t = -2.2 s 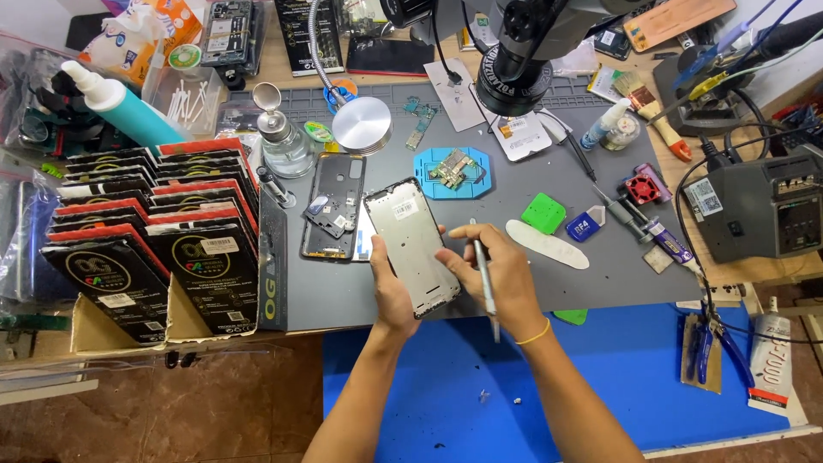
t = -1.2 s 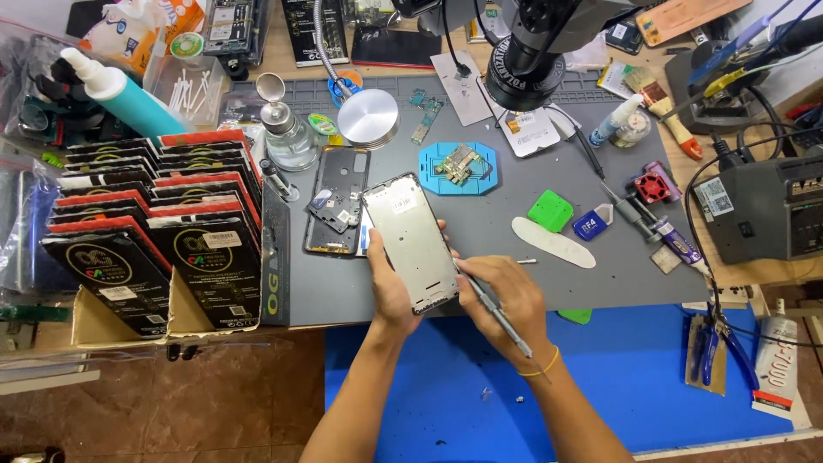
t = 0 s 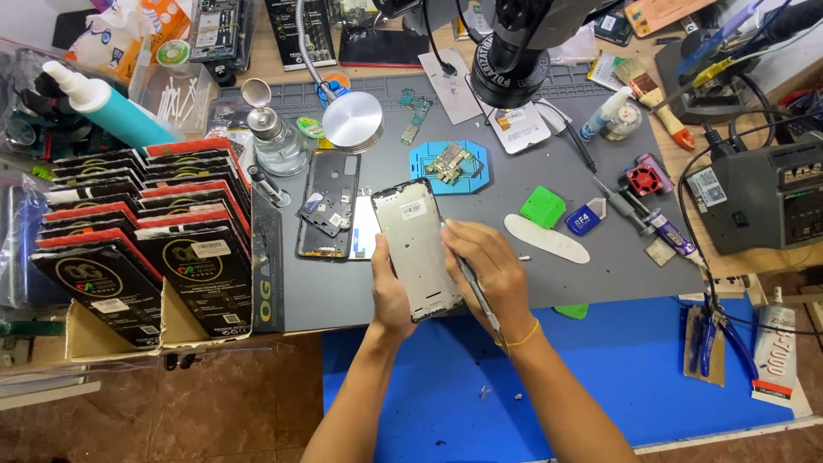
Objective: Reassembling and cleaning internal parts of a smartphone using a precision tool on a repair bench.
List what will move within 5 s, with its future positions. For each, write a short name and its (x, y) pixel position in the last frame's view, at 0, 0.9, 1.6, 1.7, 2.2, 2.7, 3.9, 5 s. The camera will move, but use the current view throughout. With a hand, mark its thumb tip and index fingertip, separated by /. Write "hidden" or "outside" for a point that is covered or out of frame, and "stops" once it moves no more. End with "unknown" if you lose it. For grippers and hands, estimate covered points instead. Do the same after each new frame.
silver precision knife tool: (476, 288) (478, 259) (487, 245) (487, 245) (488, 252) (489, 251) (502, 322) (496, 300)
left hand: (384, 232)/(431, 210) (384, 233)/(433, 210) (383, 235)/(438, 217) (384, 233)/(444, 220) (382, 236)/(441, 214) (385, 240)/(442, 218) (364, 231)/(430, 216) (365, 234)/(417, 209)
right hand: (446, 241)/(442, 236) (448, 223)/(442, 208) (448, 210)/(440, 194) (447, 208)/(440, 194) (449, 214)/(441, 205) (447, 210)/(439, 202) (460, 278)/(455, 273) (454, 266)/(453, 252)

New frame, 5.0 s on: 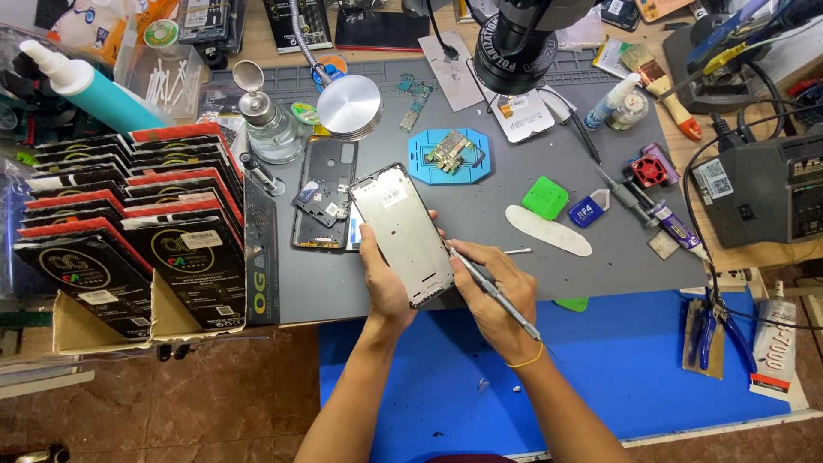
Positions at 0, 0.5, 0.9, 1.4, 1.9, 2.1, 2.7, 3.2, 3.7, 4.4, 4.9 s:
silver precision knife tool: (496, 295) (483, 302) (473, 306) (469, 307) (470, 306) (474, 308) (482, 324) (481, 340) (503, 324) (491, 276) (514, 246)
left hand: (362, 225)/(416, 200) (362, 224)/(416, 202) (362, 228)/(413, 202) (362, 230)/(415, 203) (362, 230)/(415, 204) (362, 229)/(414, 203) (359, 223)/(415, 200) (366, 220)/(428, 223) (373, 219)/(425, 222) (367, 224)/(422, 201) (366, 226)/(434, 213)
right hand: (454, 259)/(453, 245) (444, 260)/(443, 251) (441, 260)/(439, 250) (441, 258)/(438, 250) (439, 257)/(435, 249) (441, 262)/(438, 252) (445, 274)/(447, 260) (438, 293)/(438, 280) (464, 279)/(460, 260) (442, 249)/(454, 229) (502, 195)/(497, 178)

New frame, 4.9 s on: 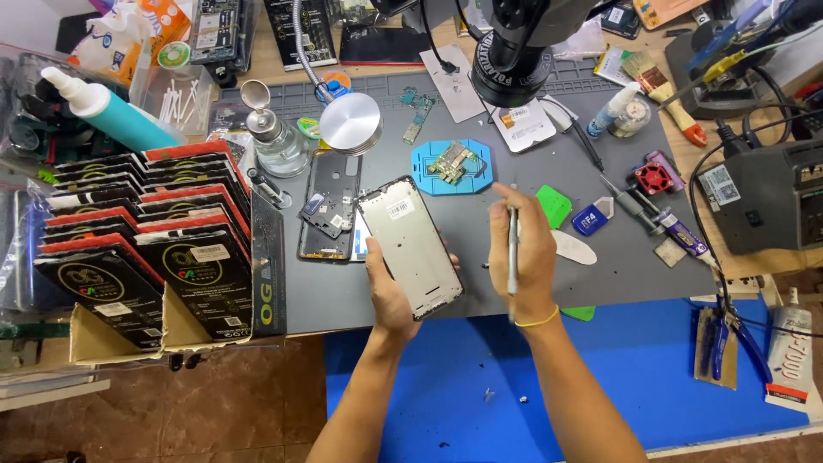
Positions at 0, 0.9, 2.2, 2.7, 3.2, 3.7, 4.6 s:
silver precision knife tool: (513, 255) (471, 267) (508, 343) (506, 345) (491, 342) (487, 340) (484, 335)
left hand: (366, 237)/(434, 223) (356, 235)/(422, 216) (351, 237)/(419, 216) (350, 236)/(418, 216) (353, 237)/(421, 220) (354, 238)/(421, 220) (354, 239)/(414, 219)
right hand: (500, 205)/(495, 188) (439, 246)/(457, 216) (465, 297)/(458, 286) (463, 296)/(456, 285) (451, 289)/(446, 278) (448, 288)/(443, 277) (447, 284)/(442, 273)

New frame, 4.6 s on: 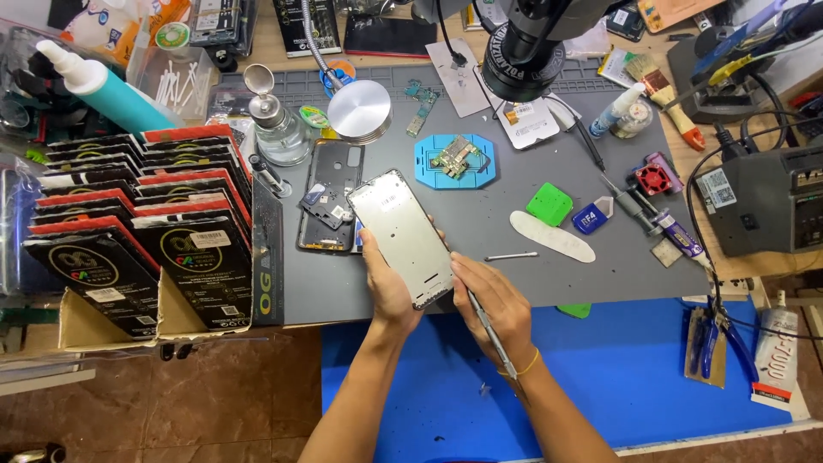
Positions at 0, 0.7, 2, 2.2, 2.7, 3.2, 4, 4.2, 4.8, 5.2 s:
silver precision knife tool: (490, 329) (490, 318) (517, 325) (532, 299) (504, 258) (508, 253) (470, 264) (466, 256) (472, 262) (475, 254)
left hand: (359, 230)/(420, 212) (366, 230)/(421, 212) (366, 232)/(413, 209) (365, 230)/(416, 209) (366, 227)/(439, 214) (370, 225)/(442, 225) (381, 231)/(430, 206) (383, 232)/(430, 205) (378, 233)/(431, 209) (382, 232)/(432, 200)
right hand: (453, 277)/(449, 266) (452, 271)/(447, 259) (480, 269)/(476, 256) (512, 253)/(499, 221) (467, 216)/(468, 238) (461, 232)/(469, 207) (447, 236)/(459, 245) (445, 238)/(461, 247) (442, 241)/(455, 243) (455, 207)/(455, 224)

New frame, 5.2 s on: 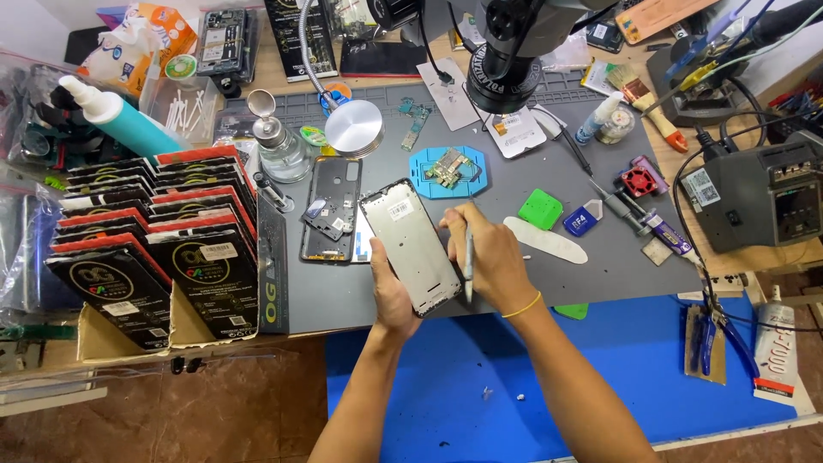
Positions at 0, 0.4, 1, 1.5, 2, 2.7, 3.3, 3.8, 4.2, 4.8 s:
silver smartphone midframe: (411, 247) (412, 249) (406, 246) (408, 248) (412, 247) (431, 260) (431, 260) (434, 261) (428, 258) (425, 257)
silver precision knife tool: (468, 257) (467, 252) (485, 269) (460, 263) (460, 247) (465, 195) (487, 209) (485, 207) (491, 221) (539, 245)
left hand: (378, 239)/(424, 208) (380, 245)/(423, 212) (369, 244)/(418, 220) (371, 242)/(416, 214) (373, 242)/(423, 214) (395, 241)/(460, 247) (392, 233)/(462, 245) (398, 235)/(467, 246) (392, 236)/(458, 244) (386, 236)/(454, 242)
right hand: (446, 213)/(447, 230) (436, 228)/(441, 226) (459, 236)/(451, 237) (442, 236)/(451, 246) (436, 231)/(442, 236) (431, 188)/(429, 181) (464, 173)/(463, 200) (447, 186)/(456, 202) (461, 186)/(455, 198) (502, 196)/(476, 208)

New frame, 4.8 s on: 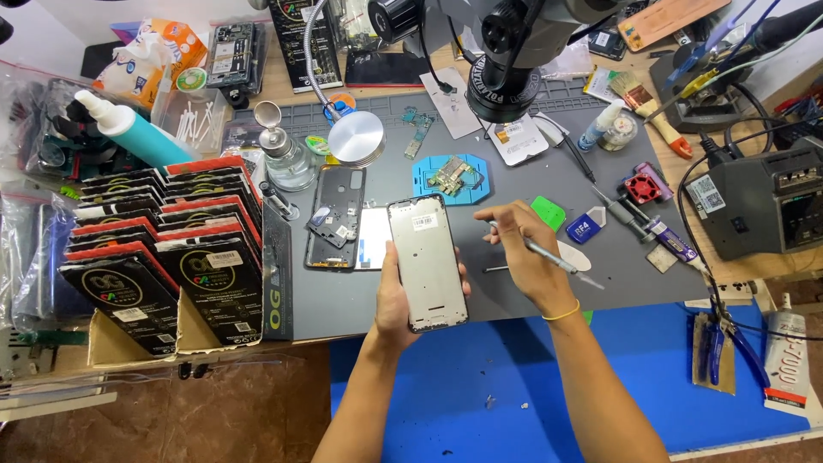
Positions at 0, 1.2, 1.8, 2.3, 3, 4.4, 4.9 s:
silver smartphone midframe: (427, 264) (430, 264) (430, 264) (432, 273) (420, 298) stops
silver precision knife tool: (540, 252) (517, 209) (527, 213) (497, 230) (500, 209) (482, 217) (481, 221)
left hand: (389, 244)/(456, 249) (394, 244)/(462, 252) (391, 247)/(461, 252) (397, 249)/(463, 261) (381, 263)/(443, 284) stops
right hand: (503, 204)/(478, 215) (458, 198)/(456, 189) (489, 186)/(477, 181) (461, 198)/(459, 211) (445, 226)/(445, 226) (440, 229)/(446, 235) (440, 231)/(448, 238)

